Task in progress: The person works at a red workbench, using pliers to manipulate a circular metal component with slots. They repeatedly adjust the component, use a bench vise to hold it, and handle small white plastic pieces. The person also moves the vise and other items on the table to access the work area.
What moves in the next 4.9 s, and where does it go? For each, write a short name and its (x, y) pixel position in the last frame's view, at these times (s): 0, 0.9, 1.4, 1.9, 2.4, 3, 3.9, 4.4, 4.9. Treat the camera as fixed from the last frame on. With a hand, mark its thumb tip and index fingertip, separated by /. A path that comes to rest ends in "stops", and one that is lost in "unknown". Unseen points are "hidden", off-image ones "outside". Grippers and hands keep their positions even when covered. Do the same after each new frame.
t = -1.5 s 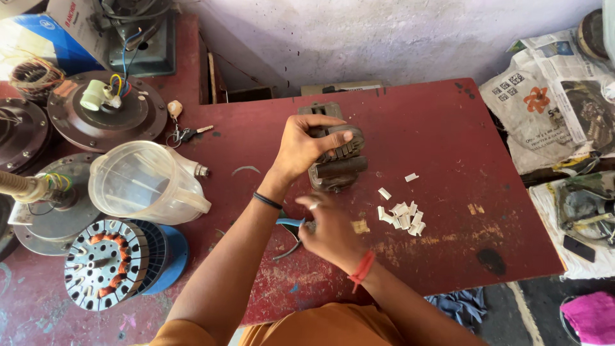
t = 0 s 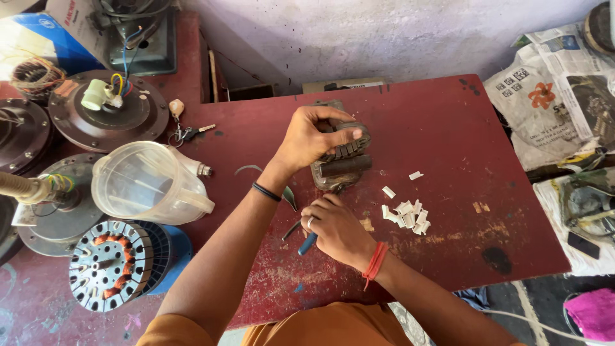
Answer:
blue-handled pliers: (309, 229) (305, 205) (359, 186) (317, 223) (309, 215) (299, 207) (321, 190) stops
left hand: (358, 135)/(353, 126) (360, 136)/(355, 127) (356, 133)/(353, 124) (358, 135)/(354, 128) (357, 134)/(353, 127) (358, 135)/(354, 126) (358, 135)/(354, 128) (346, 136)/(351, 125) (315, 179)/(319, 143)
right hand: (314, 232)/(311, 232) (313, 204)/(313, 206) (350, 182)/(358, 180) (318, 230)/(314, 227) (316, 219)/(310, 212) (305, 208)/(303, 202) (319, 188)/(322, 188) (324, 190)/(328, 191) (319, 184)/(334, 192)

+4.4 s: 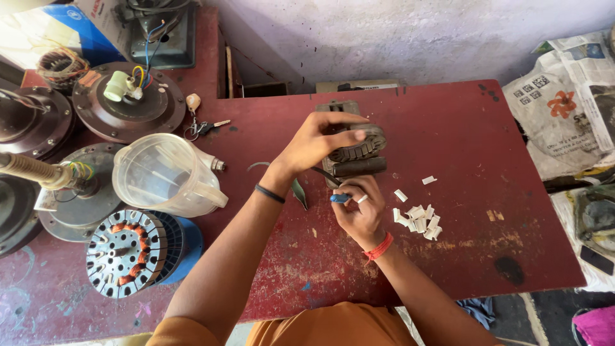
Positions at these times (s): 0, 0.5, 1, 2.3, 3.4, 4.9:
blue-handled pliers: (336, 189) (338, 190) (345, 188) (378, 183) (391, 175) (329, 233)
left hand: (360, 137)/(365, 126) (326, 179)/(331, 143) (338, 185)/(336, 150) (357, 171)/(339, 140) (352, 170)/(343, 144) (356, 180)/(339, 136)
right hand: (335, 191)/(339, 191) (330, 184)/(345, 192) (330, 184)/(352, 191) (370, 178)/(389, 159) (396, 176)/(390, 171) (325, 244)/(326, 220)

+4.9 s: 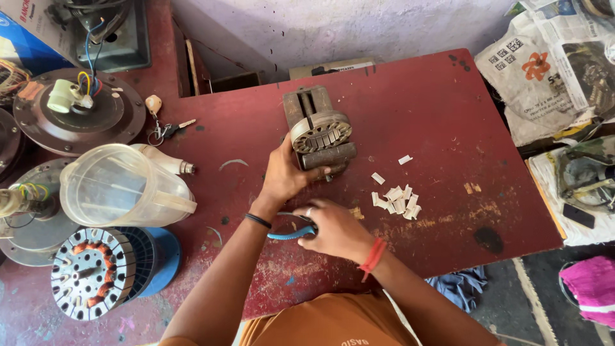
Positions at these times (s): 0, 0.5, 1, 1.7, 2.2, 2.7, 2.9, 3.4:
blue-handled pliers: (300, 228) (305, 222) (305, 222) (305, 222) (305, 222) (309, 228) (320, 217) (311, 190)
slotted metal stator ring: (321, 133) (320, 118) (309, 111) stops
metal bench vise: (325, 157) (324, 142) (313, 130) (316, 138) stops
small white plastic piece: (378, 178) hidden hidden (307, 186) (289, 187) stops
dark green leaf-shaped scrap: hidden (279, 189) (279, 189) hidden hidden (248, 166) stops
left hand: (328, 170)/(306, 126) (319, 162)/(315, 118) (307, 151)/(286, 113) (306, 181)/(310, 173) (288, 189)/(288, 182) (282, 191)/(286, 175) (289, 189)/(293, 179) (288, 187)/(287, 180)
right hand: (302, 237)/(302, 213) (329, 165)/(350, 116) (353, 171)/(361, 137) (310, 185)/(308, 180) (303, 191)/(305, 174) (321, 227)/(310, 216) (316, 228)/(319, 217) (312, 201)/(316, 189)

